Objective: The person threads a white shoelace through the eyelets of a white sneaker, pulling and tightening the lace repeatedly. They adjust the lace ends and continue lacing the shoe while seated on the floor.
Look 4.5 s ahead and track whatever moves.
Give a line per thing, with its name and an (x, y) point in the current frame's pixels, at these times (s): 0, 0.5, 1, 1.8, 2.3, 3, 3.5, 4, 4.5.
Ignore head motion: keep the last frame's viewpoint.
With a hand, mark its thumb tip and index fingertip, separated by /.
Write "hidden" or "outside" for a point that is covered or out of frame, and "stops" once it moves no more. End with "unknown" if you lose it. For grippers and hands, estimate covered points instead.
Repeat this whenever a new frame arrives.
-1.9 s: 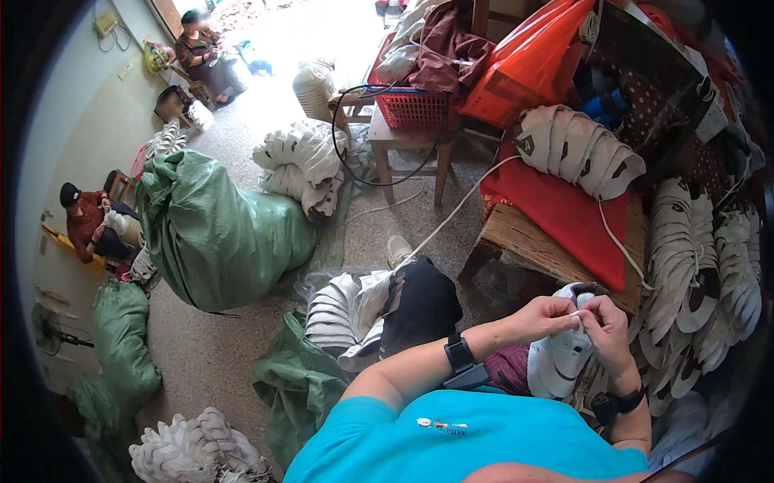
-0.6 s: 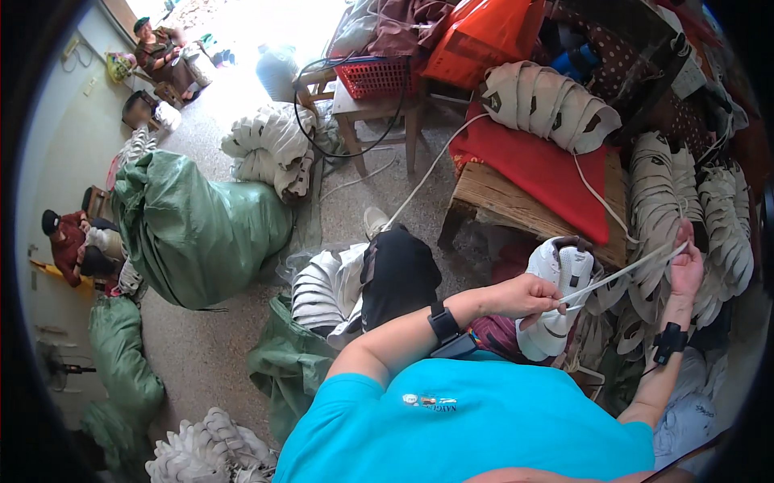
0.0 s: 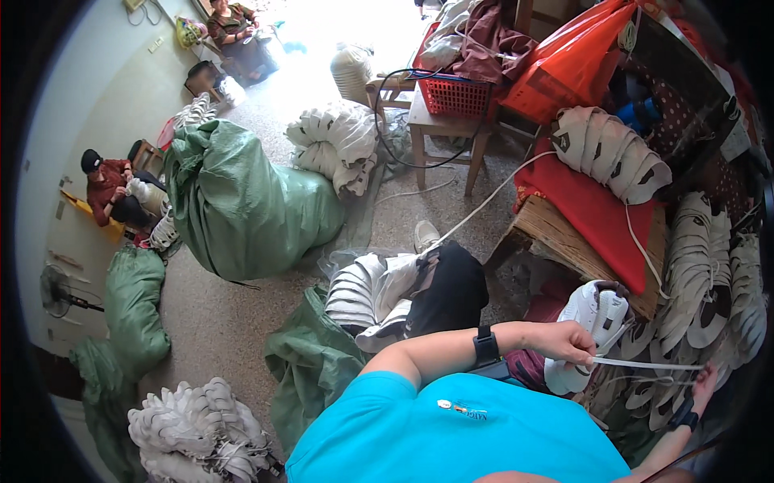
white shoelace: (646, 365) (635, 354) (620, 332) (600, 342) (606, 343) (597, 349) (594, 343) stops
left hand: (590, 363)/(586, 368) (602, 320)/(601, 329) (612, 352)/(603, 362) (578, 340)/(571, 349) (578, 339)/(574, 349) (596, 351)/(587, 358) (573, 338)/(573, 335) (576, 350)/(588, 339) (575, 347)/(582, 337)
right hand: (712, 362)/(712, 358) (684, 415)/(680, 418) (673, 387)/(676, 385) (620, 347)/(621, 352) (638, 351)/(641, 354) (605, 345)/(598, 338) (602, 348)/(603, 343) (594, 348)/(600, 348) (589, 343)/(592, 343)

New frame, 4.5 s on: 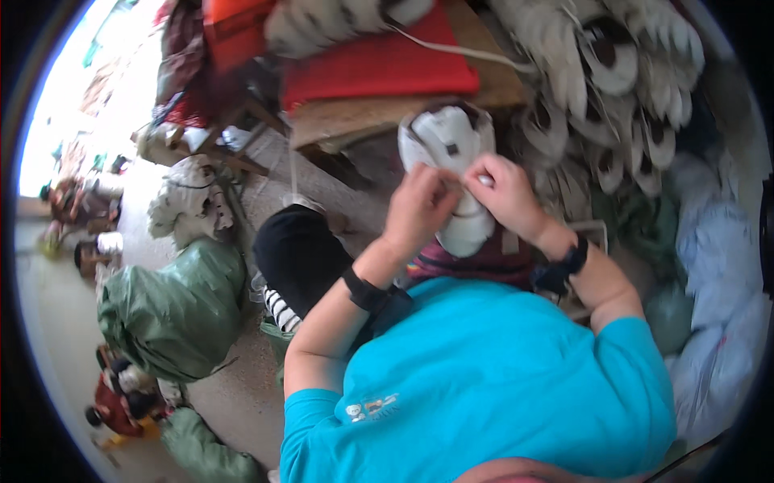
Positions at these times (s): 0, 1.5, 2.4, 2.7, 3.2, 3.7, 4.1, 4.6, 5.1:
white shoelace: (474, 180) (323, 201) (500, 183) (499, 184) (474, 178) (472, 175) (466, 179) (464, 179) (458, 173)
left hand: (456, 194)/(452, 179) (209, 233)/(213, 230) (414, 182)/(423, 184) (440, 191)/(442, 198) (442, 189)/(438, 188) (426, 189)/(434, 169) (439, 174)/(431, 171) (436, 167)/(424, 162) (439, 166)/(434, 164)
right hand: (468, 179)/(473, 175) (482, 175)/(485, 171) (615, 205)/(612, 198) (599, 212)/(597, 214) (500, 172)/(492, 175) (489, 171)/(482, 176) (482, 178)/(479, 184) (476, 173)/(486, 174) (475, 176)/(478, 169)

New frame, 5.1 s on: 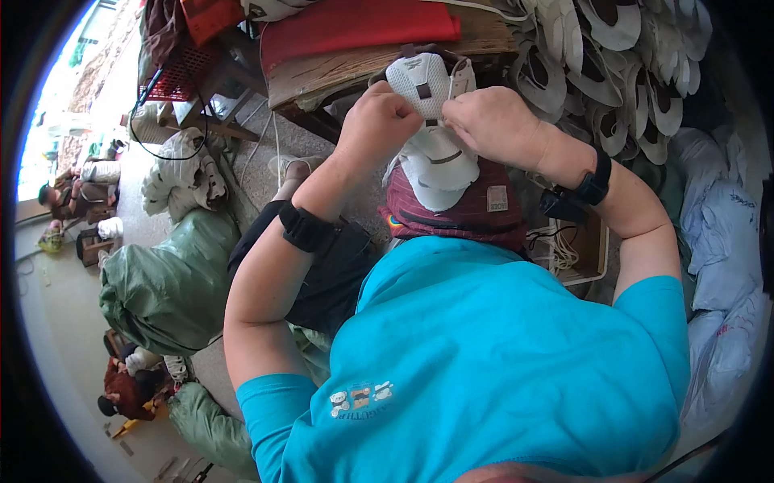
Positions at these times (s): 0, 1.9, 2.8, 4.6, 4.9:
white shoelace: (437, 124) (416, 107) (458, 103) (435, 67) (428, 32)
left hand: (415, 118)/(411, 116) (413, 120)/(404, 116) (452, 115)/(444, 98) (433, 101)/(463, 110) (395, 45)/(440, 98)
right hand: (456, 127)/(459, 120) (428, 2)/(428, 0) (466, 132)/(461, 109) unknown

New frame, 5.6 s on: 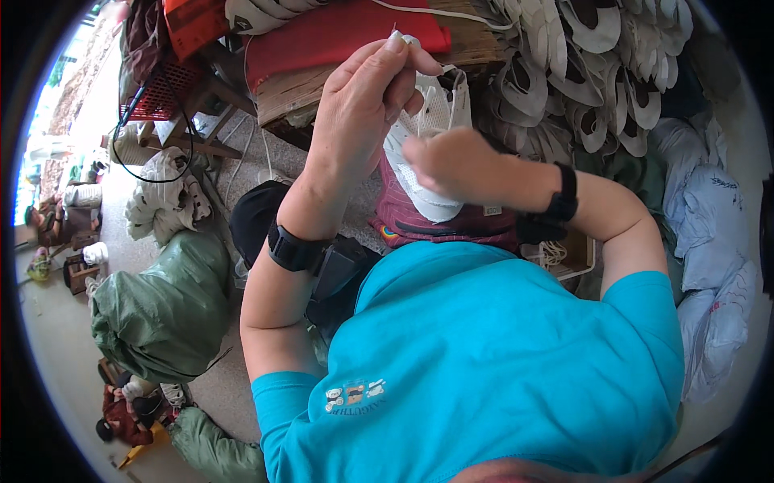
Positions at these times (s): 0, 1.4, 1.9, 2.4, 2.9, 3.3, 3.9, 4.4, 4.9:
white shoelace: (423, 109) (362, 101) (367, 108) (394, 112) (426, 130) (426, 131) stops
left hand: (387, 34)/(433, 63) (219, 90)/(278, 105) (264, 52)/(319, 45) (202, 113)/(216, 100) (158, 197)/(158, 200) (255, 133)/(267, 122) (396, 144)/(403, 156) (399, 144)/(403, 159) (395, 145)/(401, 121)
right hand: (420, 165)/(423, 156) (454, 116)/(451, 115) (401, 118)/(380, 94) (538, 12)/outside (645, 54)/(638, 45) (554, 82)/(551, 71) (463, 125)/(460, 139) (456, 126)/(463, 126) (465, 124)/(451, 102)

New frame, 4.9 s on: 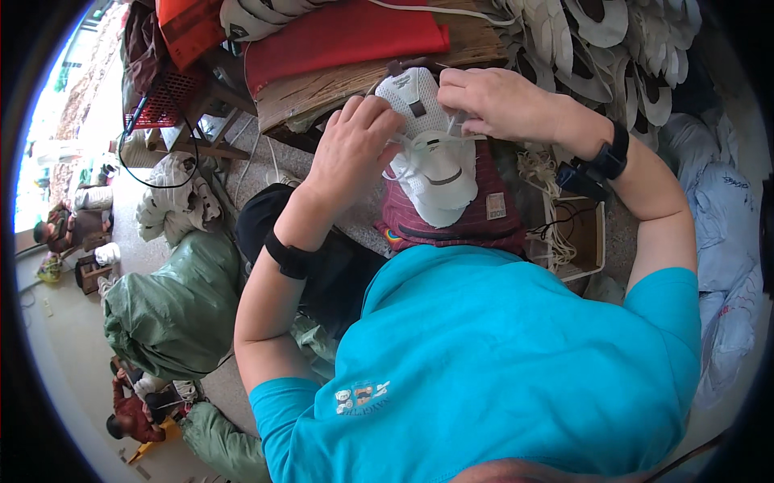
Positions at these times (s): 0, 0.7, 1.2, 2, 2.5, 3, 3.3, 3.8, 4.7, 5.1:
white shoelace: (429, 139) (439, 136) (408, 154) (424, 150) (428, 125) (428, 131) (427, 127) (431, 121) (414, 135) (417, 128)
left hand: (395, 149)/(399, 125) (423, 114)/(419, 122) (392, 81)/(399, 81) (441, 119)/(442, 114) (292, 92)/(285, 102) (382, 156)/(386, 147) (401, 143)/(397, 135) (391, 142)/(374, 132) (371, 138)/(370, 135) (321, 130)/(318, 122)
right hand: (467, 126)/(451, 104) (452, 110)/(459, 114) (414, 118)/(414, 130) (394, 68)/(369, 80) (598, 13)/(584, 5) (468, 108)/(460, 94) (445, 110)/(447, 100) (500, 50)/(495, 41) (442, 132)/(443, 117) (463, 117)/(461, 107)

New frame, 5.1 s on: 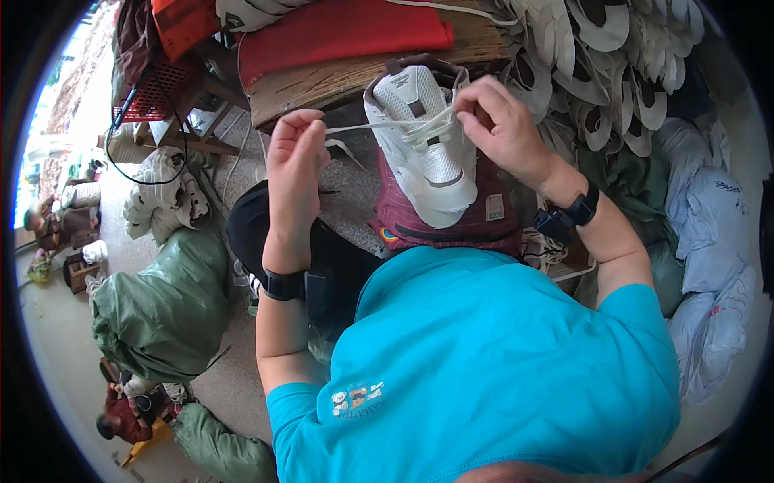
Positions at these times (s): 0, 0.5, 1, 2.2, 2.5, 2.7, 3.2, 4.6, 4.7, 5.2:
left hand: (318, 124)/(315, 116) (334, 140)/(338, 170) (260, 128)/(293, 124) (145, 240)/(147, 224) (284, 142)/(279, 122) (364, 128)/(373, 124) (386, 137)/(388, 146) (409, 98)/(403, 106) (395, 66)/(408, 75) (381, 122)/(393, 128)
right hand: (464, 116)/(463, 105) (437, 103)/(441, 98) (445, 121)/(441, 112) (607, 107)/(604, 102) (587, 83)/(582, 69) (486, 99)/(476, 92) (462, 120)/(469, 126) (443, 85)/(451, 98) (436, 81)/(439, 94) (439, 95)/(437, 89)

